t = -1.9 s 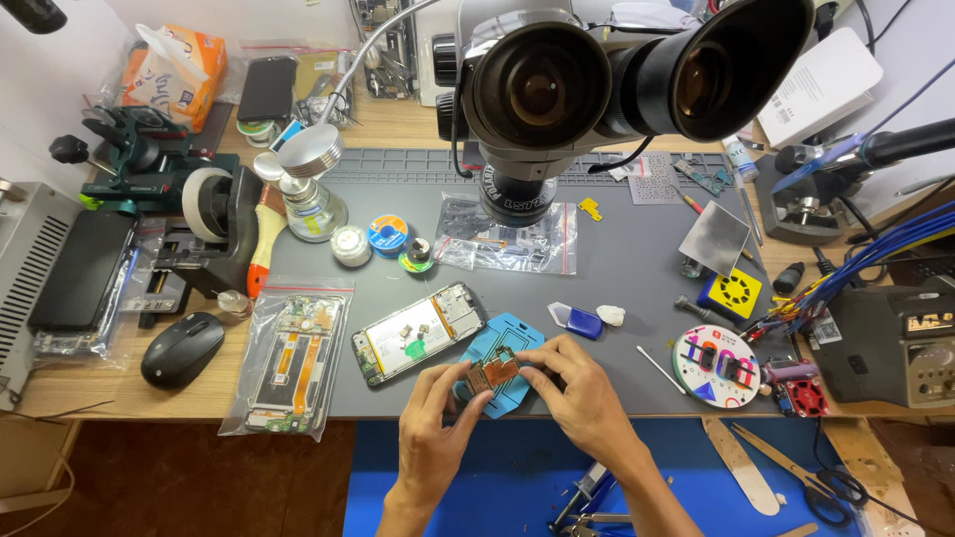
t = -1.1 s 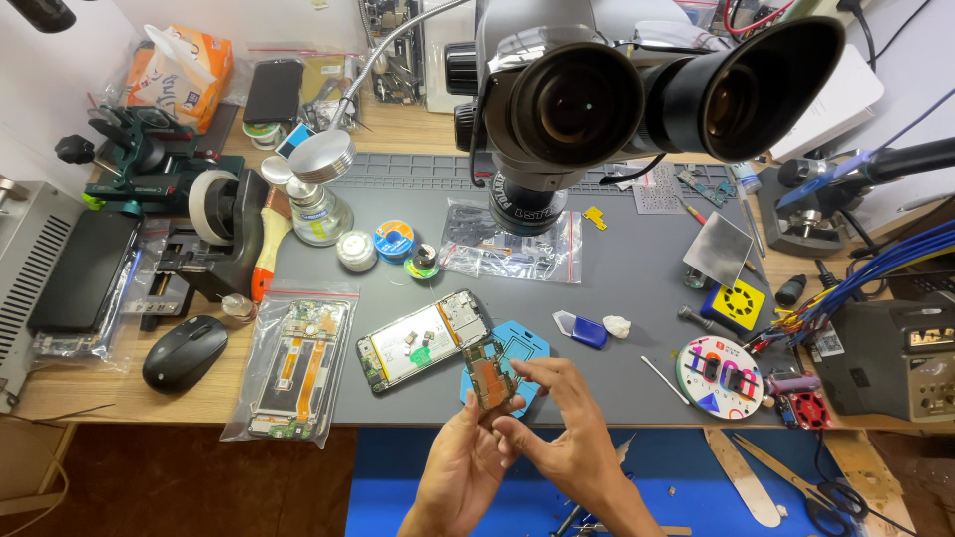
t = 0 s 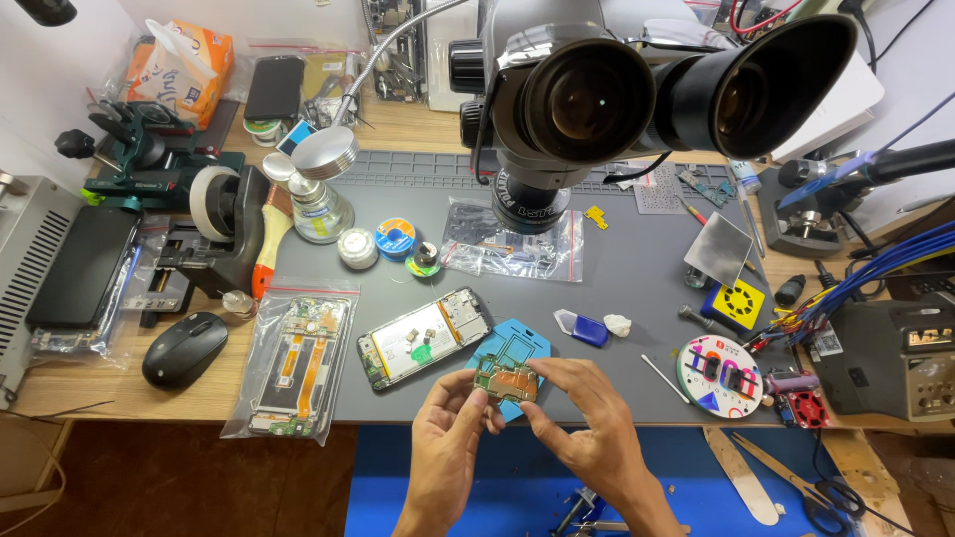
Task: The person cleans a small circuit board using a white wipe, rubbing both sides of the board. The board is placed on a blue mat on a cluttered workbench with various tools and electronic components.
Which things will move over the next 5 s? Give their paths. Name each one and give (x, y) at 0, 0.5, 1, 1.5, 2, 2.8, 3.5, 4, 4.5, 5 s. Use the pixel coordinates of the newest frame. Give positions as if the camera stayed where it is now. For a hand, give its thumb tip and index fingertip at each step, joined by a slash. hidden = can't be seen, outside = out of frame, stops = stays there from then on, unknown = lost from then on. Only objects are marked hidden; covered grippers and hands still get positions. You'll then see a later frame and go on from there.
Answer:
small circuit board with copper shield: (509, 382) (510, 381) (514, 384) (513, 360) (511, 359) (508, 358) (511, 372) stops
blue pry tool with metal blade: (583, 327) (583, 327) (583, 327) (583, 327) (583, 327) (583, 327) (583, 327) (575, 329) (570, 345) (554, 350)
left hand: (480, 392)/(481, 373) (486, 397)/(476, 361) (491, 402)/(488, 359) (488, 376)/(487, 337) (494, 382)/(488, 343) (489, 379)/(482, 339) (502, 392)/(483, 349) (501, 398)/(482, 364) (504, 393)/(483, 364) (505, 391)/(481, 365)
right hand: (525, 407)/(530, 365) (530, 410)/(534, 378) (540, 414)/(545, 369) (535, 381)/(536, 339) (535, 362)/(531, 341) (527, 374)/(526, 334) (534, 383)/(523, 349) (584, 344)/(588, 314) (569, 354)/(561, 336) (543, 356)/(545, 351)

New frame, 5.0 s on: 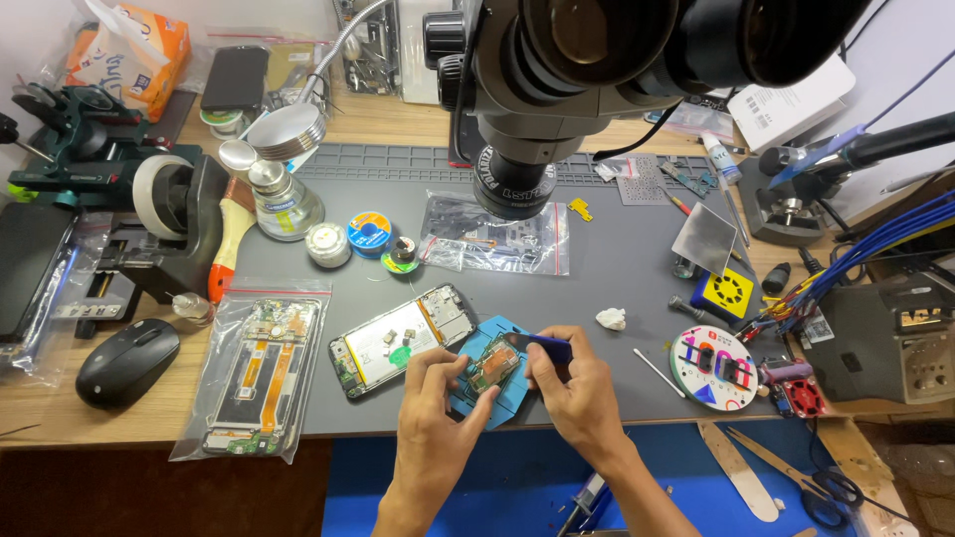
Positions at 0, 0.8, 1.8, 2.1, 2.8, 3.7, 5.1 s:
small circuit board with copper shield: (492, 367) (491, 365) (492, 364) (492, 363) (498, 371) (550, 329) (495, 364)
blue pry tool with metal blade: (543, 346) (530, 364) (536, 375) (572, 349) (551, 274) stops
left hand: (493, 391)/(467, 364) (493, 390)/(467, 365) (491, 389)/(467, 362) (488, 388)/(467, 358) (483, 390)/(474, 347) (486, 391)/(460, 337) (447, 368)/(466, 362)
right hand: (533, 351)/(535, 347) (521, 367)/(511, 351) (528, 377)/(516, 362) (562, 348)/(561, 353) (512, 394)/(516, 346) (575, 342)/(542, 336) (507, 388)/(512, 344)

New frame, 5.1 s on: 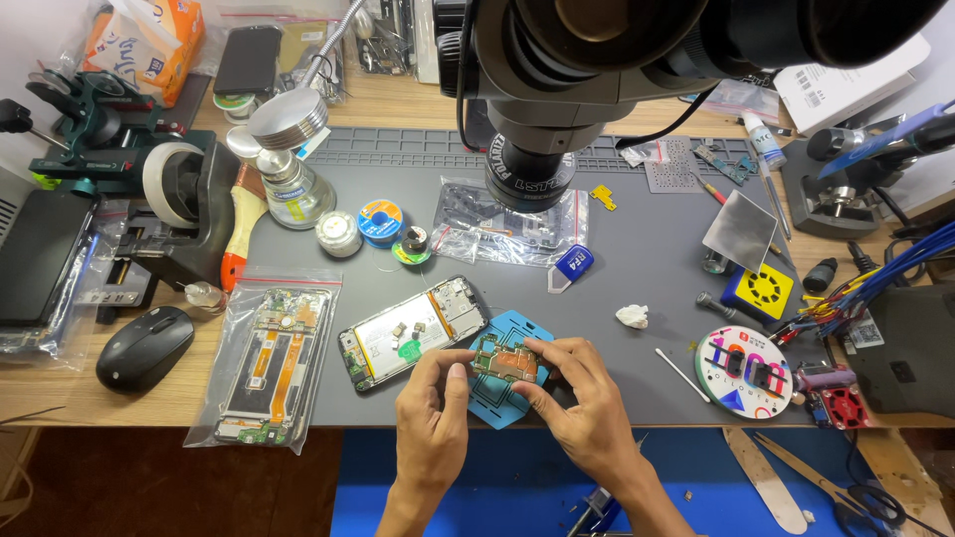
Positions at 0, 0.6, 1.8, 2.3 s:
small circuit board with copper shield: (507, 362) (544, 328) (540, 335) (522, 352)
opened smartphone with white battery: (415, 333) (415, 333) (392, 335) (379, 299)
left hand: (456, 367)/(477, 360) (456, 372)/(458, 357) (410, 365)/(353, 338) (410, 326)/(351, 301)
right hand: (519, 388)/(526, 342) (552, 352)/(560, 313) (548, 360)/(553, 322) (533, 375)/(540, 337)

